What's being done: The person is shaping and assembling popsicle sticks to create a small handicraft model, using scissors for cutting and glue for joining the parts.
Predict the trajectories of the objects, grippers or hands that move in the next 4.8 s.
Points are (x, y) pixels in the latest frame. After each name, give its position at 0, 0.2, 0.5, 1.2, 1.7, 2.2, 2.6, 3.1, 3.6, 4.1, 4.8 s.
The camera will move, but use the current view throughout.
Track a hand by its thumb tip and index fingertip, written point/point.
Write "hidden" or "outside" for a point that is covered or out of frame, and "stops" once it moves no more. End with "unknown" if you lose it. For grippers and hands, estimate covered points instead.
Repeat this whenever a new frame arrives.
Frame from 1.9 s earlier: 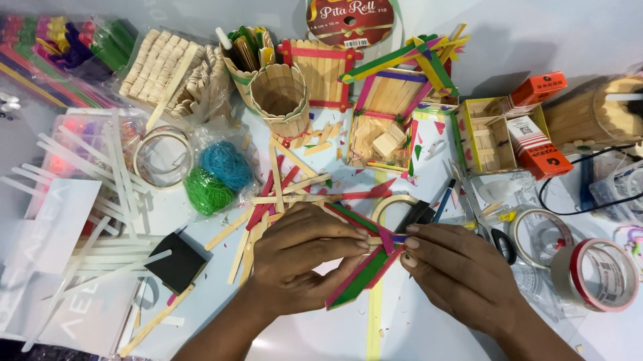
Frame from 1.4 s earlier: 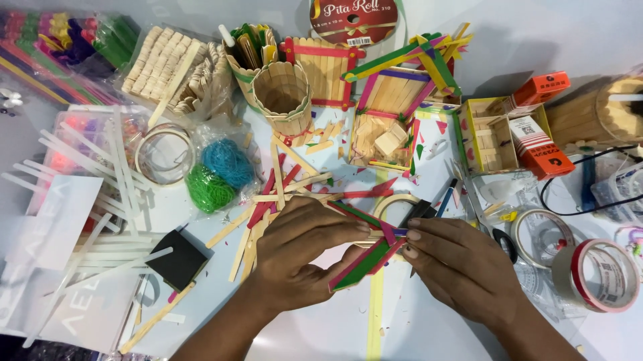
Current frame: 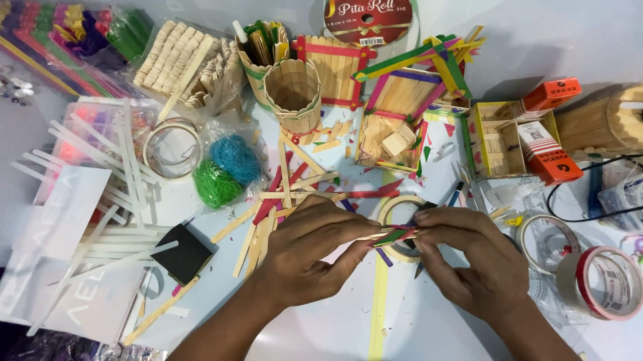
popsicle stick airplane model: (392, 235) (392, 234) (391, 232) (389, 232) (395, 243) (396, 247) stops
left hand: (375, 236)/(378, 229) (377, 238)/(379, 229) (378, 238)/(376, 229) (378, 237)/(379, 229) (373, 246)/(382, 238) (380, 248)/(376, 251) (379, 249)/(376, 252) (386, 253)/(380, 247) (378, 249)/(388, 241) (375, 247)/(387, 239) (384, 268)/(384, 262)
right hand: (422, 242)/(423, 234) (419, 238)/(422, 233) (419, 239)/(420, 234) (418, 246)/(420, 239) (418, 257)/(424, 252) (420, 266)/(427, 273) (414, 269)/(441, 293) (407, 267)/(442, 292) (406, 271)/(448, 261) (409, 261)/(429, 251) (422, 262)/(428, 257)

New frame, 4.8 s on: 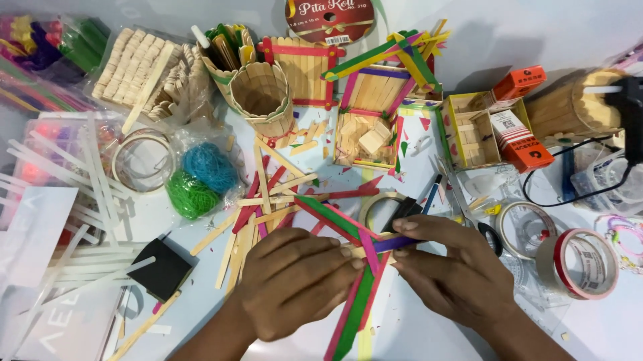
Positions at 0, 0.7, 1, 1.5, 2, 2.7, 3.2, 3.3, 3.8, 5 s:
popsicle stick airplane model: (367, 250) (373, 273) (375, 276) (376, 275) (374, 261) (361, 237) (362, 237) (362, 237) (362, 238) (366, 247)
left hand: (358, 272)/(358, 266) (349, 282)/(363, 293) (352, 287)/(362, 299) (349, 288)/(359, 296) (351, 278)/(363, 280) (350, 244)/(349, 236) (349, 242)/(352, 233) (349, 241)/(352, 233) (348, 241)/(349, 236) (367, 261)/(361, 249)
right hand: (399, 262)/(404, 256) (410, 288)/(424, 274) (413, 286)/(433, 277) (412, 281)/(423, 284) (408, 270)/(415, 264) (397, 249)/(388, 235) (387, 244)/(382, 226) (387, 244)/(381, 226) (384, 245)/(380, 226) (400, 260)/(396, 243)

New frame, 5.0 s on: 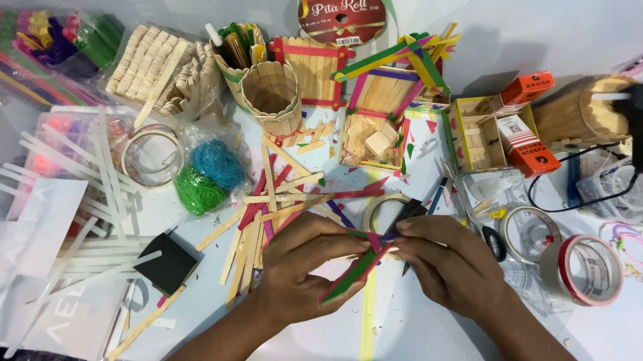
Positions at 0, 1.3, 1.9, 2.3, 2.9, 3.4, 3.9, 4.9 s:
popsicle stick airplane model: (373, 245) (317, 193) (321, 194) (356, 235) (366, 233) (365, 233) (370, 239) (373, 236)
left hand: (374, 258)/(368, 245) (306, 206)/(295, 209) (303, 213)/(308, 207) (364, 238)/(362, 229) (357, 236)/(360, 229) (356, 237)/(360, 234) (356, 242)/(358, 240) (355, 238)/(363, 236)
right hand: (405, 259)/(402, 241) (447, 210)/(456, 180) (436, 211)/(446, 184) (403, 238)/(405, 217) (409, 227)/(413, 197) (408, 227)/(414, 197) (412, 235)/(420, 204) (414, 228)/(419, 196)

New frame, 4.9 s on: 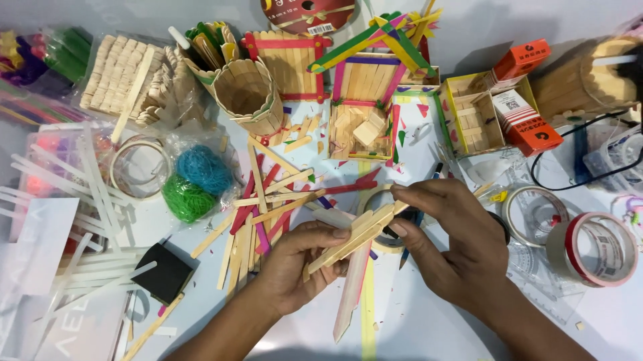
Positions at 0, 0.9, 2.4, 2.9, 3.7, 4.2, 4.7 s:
left hand: (344, 236)/(352, 233) (358, 247)/(354, 238) (342, 250)/(346, 243) (332, 261)/(338, 255) (334, 261)/(337, 258) (334, 256)/(337, 253) (336, 251)/(339, 249)
right hand: (398, 224)/(400, 190) (395, 242)/(388, 226) (395, 252)/(385, 243) (395, 261)/(395, 252) (394, 258)/(400, 256) (391, 255)/(401, 254) (392, 253)/(399, 250)

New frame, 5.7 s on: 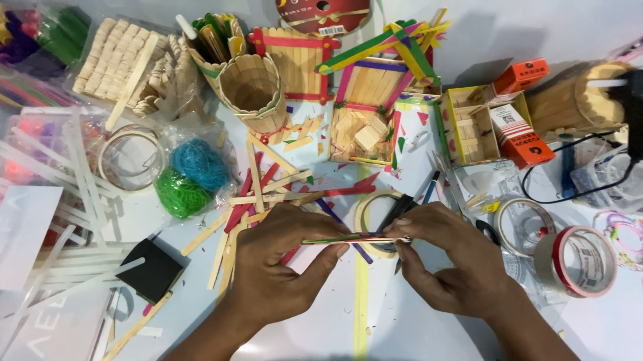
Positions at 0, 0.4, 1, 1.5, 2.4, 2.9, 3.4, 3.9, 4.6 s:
popsicle stick airplane model: (360, 239) (360, 236) (356, 238) (363, 241) (364, 248) (350, 216) (337, 206) (340, 212) (338, 212)
left hand: (346, 242)/(344, 235) (344, 240)/(341, 232) (347, 241)/(348, 234) (349, 249)/(348, 237) (341, 256)/(346, 251) (328, 224)/(320, 215) (321, 212)/(317, 204) stops
right hand: (400, 250)/(400, 225) (405, 248)/(407, 215) (378, 248)/(389, 218) (391, 252)/(395, 222) (399, 261)/(405, 238) (452, 214)/(460, 184) (419, 214)/(419, 187) (376, 217)/(366, 196) (377, 216)/(361, 197)

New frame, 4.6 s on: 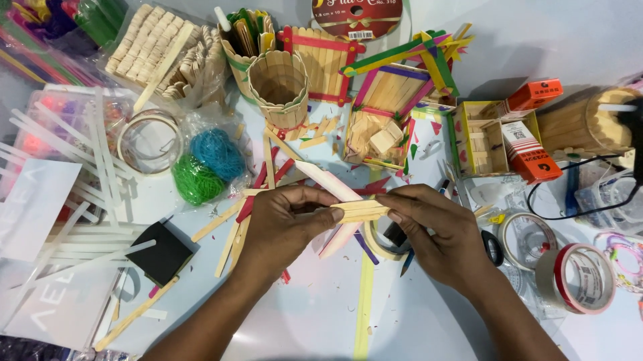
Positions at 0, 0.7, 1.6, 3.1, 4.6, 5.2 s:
small white glue bottle: (494, 192) (494, 192) (494, 192) (494, 192) (512, 191) (413, 239)
right hand: (395, 216)/(380, 197) (396, 211)/(379, 198) (397, 208)/(378, 198) (400, 210)/(378, 200) (504, 198)/(519, 185) (409, 251)/(412, 226)

